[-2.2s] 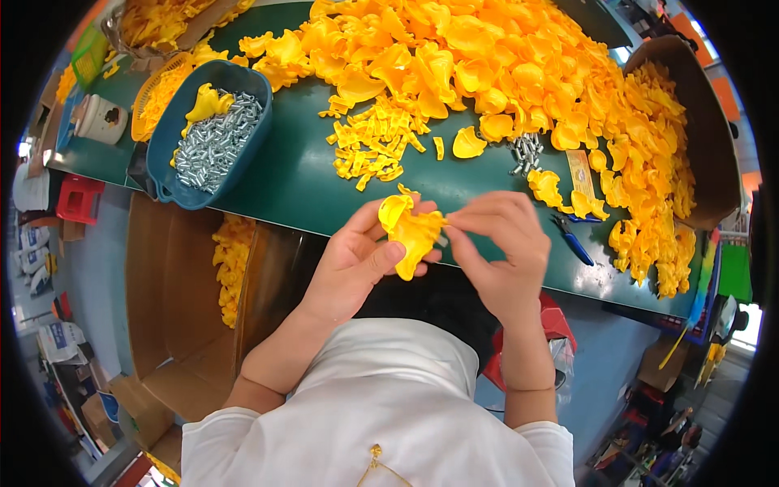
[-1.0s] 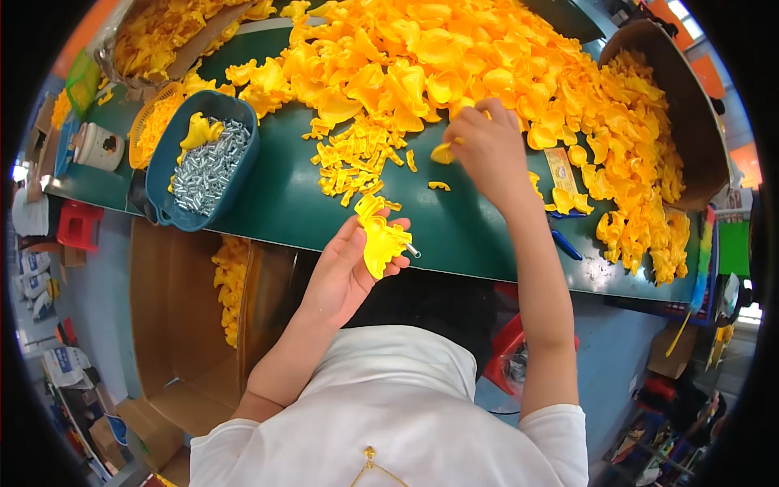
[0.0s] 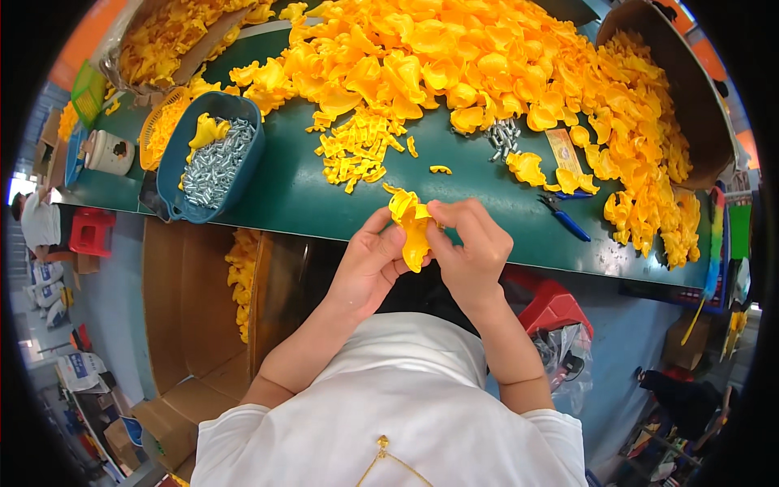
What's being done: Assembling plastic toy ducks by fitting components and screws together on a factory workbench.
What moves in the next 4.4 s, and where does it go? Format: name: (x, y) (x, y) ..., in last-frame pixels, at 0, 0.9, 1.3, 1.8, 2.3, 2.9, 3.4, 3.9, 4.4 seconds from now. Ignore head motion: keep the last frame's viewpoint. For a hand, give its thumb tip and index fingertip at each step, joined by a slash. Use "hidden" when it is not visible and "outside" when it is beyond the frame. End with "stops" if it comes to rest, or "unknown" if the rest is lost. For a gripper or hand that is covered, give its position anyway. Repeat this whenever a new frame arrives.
yellow toy body shell half: (413, 236) (418, 238) (439, 254) (460, 248) (449, 242) (451, 236) (449, 242) (451, 251) (453, 258)
yellow oval plastic piece: (417, 213) (426, 217) (442, 235) hidden hidden hidden hidden hidden hidden
yellow toy body shell half: (527, 168) (527, 168) (527, 168) (521, 165) (505, 217) (479, 241) (473, 244) (478, 255) (479, 263)
small silver metal spring: (441, 237) (446, 241) (454, 229) (463, 215) (441, 212) (447, 242) (454, 247) (460, 263) (464, 273)
left hand: (396, 225)/(411, 208) (401, 226)/(421, 209) (401, 225)/(441, 217) (436, 227)/(471, 229) (428, 223)/(456, 212) (452, 264)/(450, 201) (446, 267)/(455, 211) (456, 289)/(463, 220) (454, 290)/(468, 230)
right hand: (435, 222)/(436, 210) (448, 233)/(437, 206) (467, 246)/(458, 219) (523, 178)/(529, 148) (518, 242)/(537, 209) (473, 263)/(481, 221) (465, 267)/(474, 224) (467, 283)/(474, 236) (463, 293)/(471, 239)

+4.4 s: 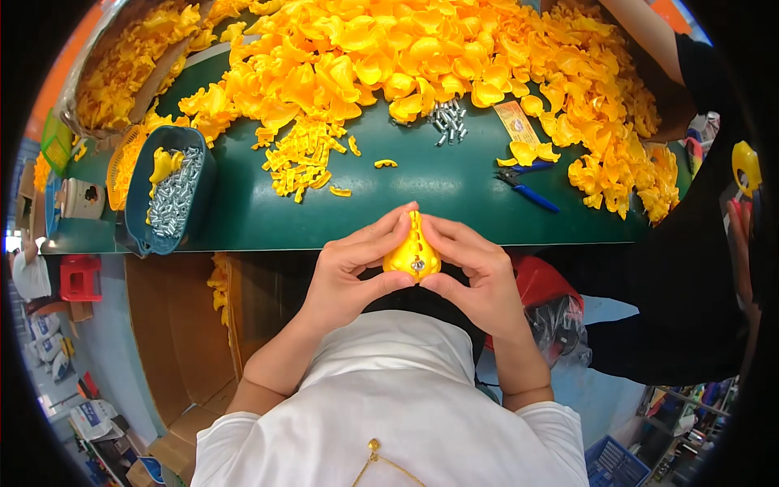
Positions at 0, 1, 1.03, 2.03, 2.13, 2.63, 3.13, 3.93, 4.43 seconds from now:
yellow toy body shell half: (403, 251) (391, 235) (391, 234) (397, 243) (397, 243) (402, 234) (399, 239) (376, 263) (379, 244)
yellow toy body shell half: (428, 252) (414, 233) (413, 232) (400, 226) (399, 226) (406, 221) (402, 227) (374, 249) (384, 233)
small silver metal spring: (417, 264) (403, 234) (401, 233) (358, 216) (360, 218) (373, 210) (377, 214) (333, 244) (348, 224)
left hand: (410, 283)/(414, 220) (400, 259)/(398, 199) (400, 256)/(397, 198) (404, 247)/(381, 183) (405, 250)/(380, 184) (411, 242)/(385, 202) (406, 251)/(365, 180) (386, 286)/(379, 226) (376, 262)/(368, 199)
right hand: (421, 284)/(418, 228) (409, 262)/(406, 209) (407, 260)/(403, 208) (401, 258)/(420, 204) (403, 262)/(420, 208) (409, 256)/(428, 210) (426, 255)/(427, 213) (390, 290)/(402, 227) (386, 282)/(414, 253)

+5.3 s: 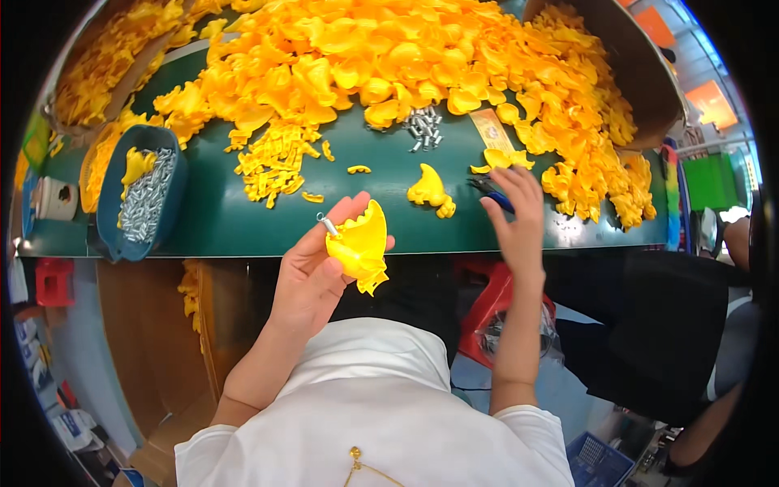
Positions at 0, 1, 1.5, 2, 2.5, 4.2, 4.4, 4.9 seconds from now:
yellow toy body shell half: (360, 246) (389, 250) (388, 252) (389, 249) (379, 244) (394, 254) (413, 246) (405, 254)
yellow toy body shell half: (430, 191) (430, 191) (430, 191) (430, 191) (431, 188) (410, 239) (427, 232) (418, 241)
blue-handled cutting pliers: (493, 192) (453, 277) (450, 284) (501, 225) (484, 202) stops
small silver metal spring: (327, 224) (366, 243) (371, 251) (368, 238) (352, 241) (359, 229) (386, 209) (372, 224)
left hand: (339, 262)/(350, 200) (388, 284)/(380, 204) (391, 296)/(385, 211) (390, 282)/(388, 213) (367, 259)/(373, 200) (397, 262)/(396, 213) (421, 256)/(386, 166) (415, 263)/(380, 181)
right hand: (484, 204)/(492, 173) (444, 310)/(467, 243) (444, 313)/(464, 256) (485, 243)/(502, 213) (433, 204)/(451, 176) (399, 283)/(434, 224) (409, 275)/(454, 223) (413, 282)/(446, 229)

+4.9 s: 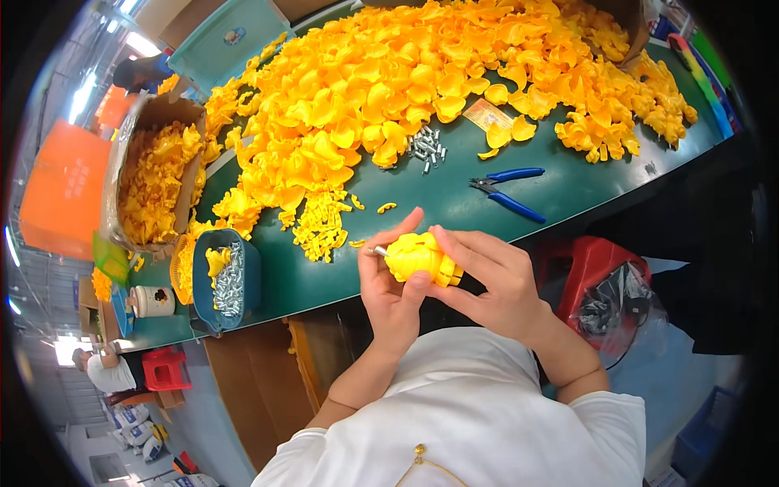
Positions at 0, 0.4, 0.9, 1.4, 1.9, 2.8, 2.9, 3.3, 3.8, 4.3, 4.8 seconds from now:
yellow toy body shell half: (416, 265) (400, 260) (402, 264) (403, 272) (397, 275) (406, 266) (401, 256) (397, 280) (395, 283) (399, 280) (360, 286)
yellow toy body shell half: (422, 251) (403, 245) (405, 250) (401, 259) (391, 261) (397, 249) (393, 242) (386, 272) (388, 273) (394, 274) (357, 275)
small silver metal spring: (380, 251) (365, 247) (374, 251) (366, 261) (358, 267) (370, 251) (376, 234) (423, 262) (423, 278) (412, 249) hidden
left hand: (425, 269)/(379, 215) (399, 264)/(383, 216) (415, 265)/(376, 217) (411, 287)/(386, 237) (400, 297)/(372, 244) (360, 305)/(371, 226) (375, 278)/(377, 232) (398, 287)/(390, 259) (397, 286)/(386, 276) (383, 294)/(377, 248) (371, 281)/(356, 260)
right hand: (437, 286)/(438, 233) (420, 288)/(412, 234) (432, 267)/(419, 237) (423, 297)/(417, 241) (416, 300)/(421, 248) (430, 297)/(440, 249) (432, 278)/(435, 240) (408, 294)/(397, 251) (405, 296)/(401, 271) (425, 243)/(403, 252) (386, 321)/(387, 280)

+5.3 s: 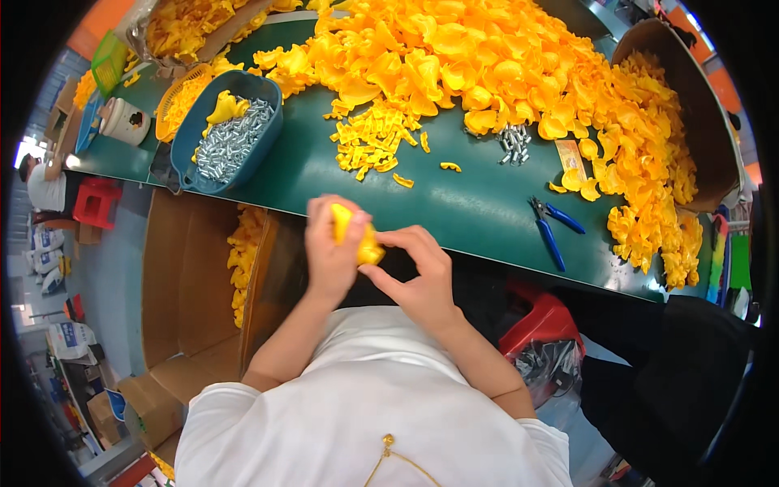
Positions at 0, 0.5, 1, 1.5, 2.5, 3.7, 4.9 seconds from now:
small curved yellow plastic clip: (450, 166) (460, 171) (470, 177) (468, 190) (478, 186) hidden (441, 212)
yellow toy body shell half: hidden hidden hidden (430, 208) (416, 214) (427, 223) (426, 227)
left hand: (360, 214)/(357, 218) (286, 194)/(280, 182) (347, 85)/(345, 74) (430, 214)/(444, 191) (410, 212)/(423, 189) (418, 241)/(439, 203) (423, 218)/(430, 212)
right hand: (369, 268)/(380, 242) (449, 181)/(448, 173) (481, 189)/(487, 188) (475, 199)/(474, 198) (477, 197)/(479, 176) (459, 238)/(452, 220) (450, 228)/(453, 221)

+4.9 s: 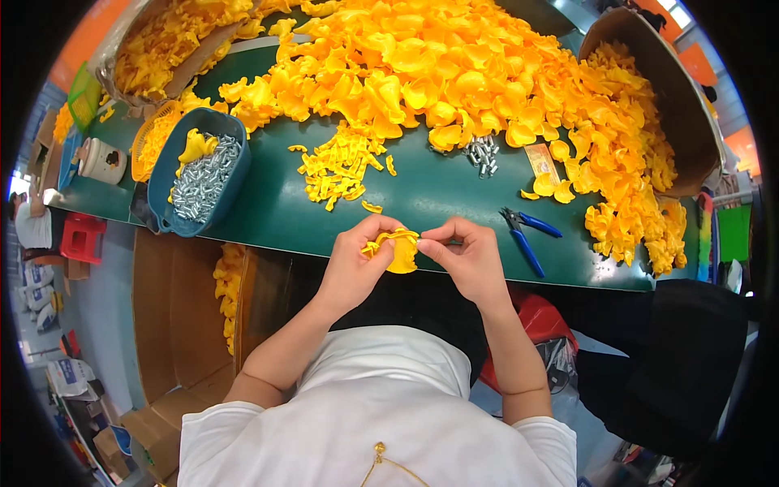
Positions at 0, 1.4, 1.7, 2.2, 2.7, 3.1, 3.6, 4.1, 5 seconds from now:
yellow toy body shell half: (397, 250) (372, 230) (384, 231) (405, 244) (407, 247) (401, 262) (436, 282) (427, 264) (403, 247)
yellow oval plastic piece: (444, 140) (442, 152) (446, 206) (414, 227) (413, 227) (408, 246) hidden hidden hidden
small silver metal spring: hidden (405, 220) (415, 230) hidden hidden hidden (440, 249) (429, 231) (403, 218)
left hand: (393, 241)/(400, 234) (365, 232)/(376, 204) (369, 225)/(385, 207) (393, 244)/(406, 218) (401, 244)/(412, 223) (369, 248)/(405, 225) (415, 256)/(451, 265) (403, 243)/(436, 237) (373, 221)/(412, 220)
right hand: (421, 248)/(423, 240) (443, 170)/(445, 166) (449, 212)/(454, 201) (428, 231)/(429, 222) (428, 236)/(432, 228) (433, 258)/(419, 238) (518, 195)/(514, 186) (651, 116)/(710, 98) (554, 108)/(559, 102)

